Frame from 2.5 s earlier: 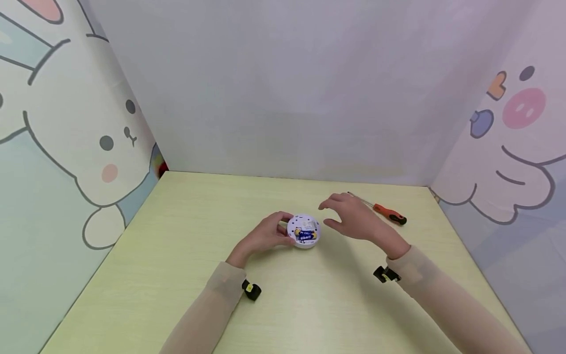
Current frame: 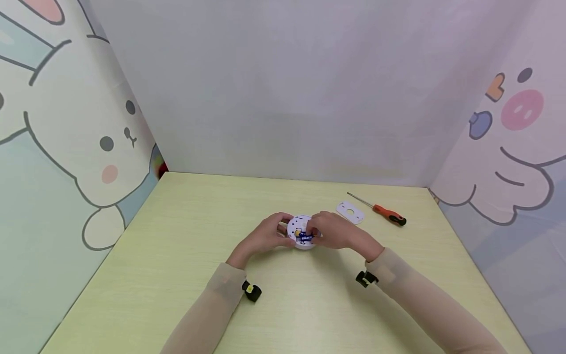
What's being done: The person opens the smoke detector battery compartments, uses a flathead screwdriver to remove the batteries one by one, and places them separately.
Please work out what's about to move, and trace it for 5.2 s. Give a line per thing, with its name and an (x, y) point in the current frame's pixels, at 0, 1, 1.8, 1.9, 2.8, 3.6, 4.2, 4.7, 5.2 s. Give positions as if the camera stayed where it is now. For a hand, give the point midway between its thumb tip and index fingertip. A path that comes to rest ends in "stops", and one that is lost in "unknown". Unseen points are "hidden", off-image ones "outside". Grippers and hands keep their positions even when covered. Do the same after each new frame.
blue and gold battery: (305, 239) (342, 220) (375, 219) (376, 219) (373, 216) (376, 216) stops
right hand: (311, 242) (347, 225) (384, 223) (384, 223) (378, 217) (334, 216) (308, 230) (303, 235) (301, 237)

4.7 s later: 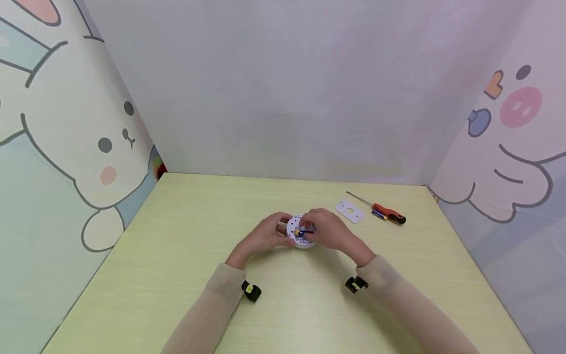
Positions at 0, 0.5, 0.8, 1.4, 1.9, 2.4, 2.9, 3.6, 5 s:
blue and gold battery: (305, 232) (305, 232) (306, 232) (310, 225) (338, 213) (371, 211) (374, 216) (373, 217) hidden
right hand: (303, 235) (301, 237) (301, 236) (307, 229) (339, 218) (375, 215) (381, 219) (380, 219) (349, 209)

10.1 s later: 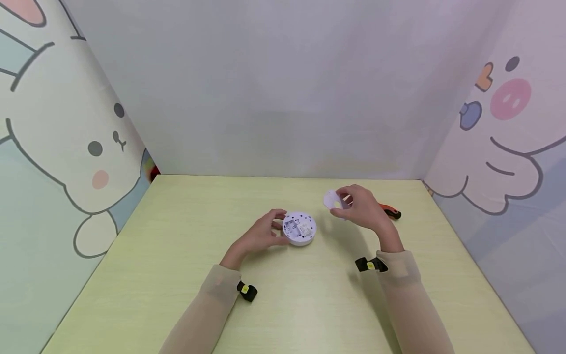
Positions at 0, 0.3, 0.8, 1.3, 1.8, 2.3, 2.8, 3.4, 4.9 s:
white plastic cover plate: (333, 201) (333, 201) (332, 202) (332, 201) (326, 202) (311, 210) (303, 217) (299, 224) (299, 225)
right hand: (335, 205) (334, 205) (334, 206) (334, 205) (326, 205) (311, 213) (303, 220) (297, 227) (298, 228)

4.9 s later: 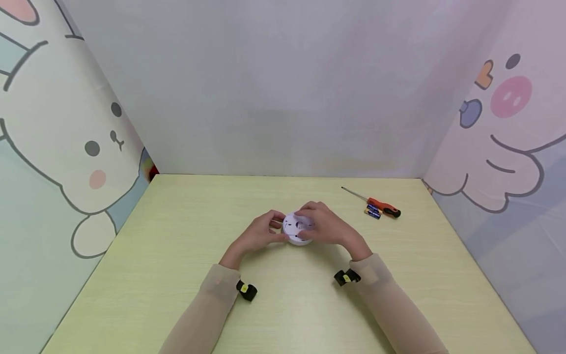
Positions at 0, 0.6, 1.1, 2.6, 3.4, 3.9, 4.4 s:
left hand: (288, 230) (288, 226) (288, 228) (288, 226) (287, 227) (283, 219) (275, 222)
right hand: (297, 227) (309, 232) (306, 230) (306, 229) (306, 229) (312, 223) (316, 222)

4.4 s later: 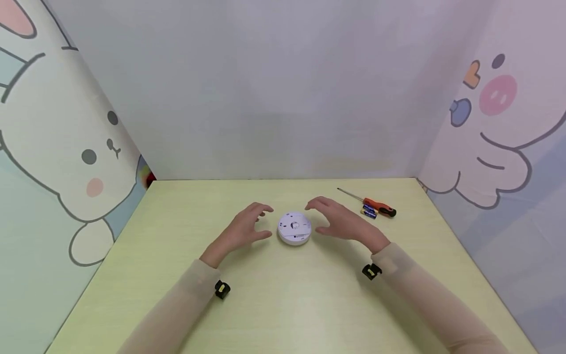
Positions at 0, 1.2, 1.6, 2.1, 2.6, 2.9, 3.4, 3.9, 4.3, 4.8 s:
round white smoke detector: (294, 229) (294, 228) (294, 227) (293, 228) (293, 226) (292, 222) (291, 214) (290, 211) (287, 213) (286, 218)
left hand: (271, 224) (283, 234) (283, 234) (282, 233) (282, 230) (282, 224) (279, 209) (277, 206) (275, 210) (275, 216)
right hand: (312, 223) (308, 235) (308, 233) (306, 232) (305, 228) (304, 225) (300, 210) (299, 204) (298, 207) (297, 212)

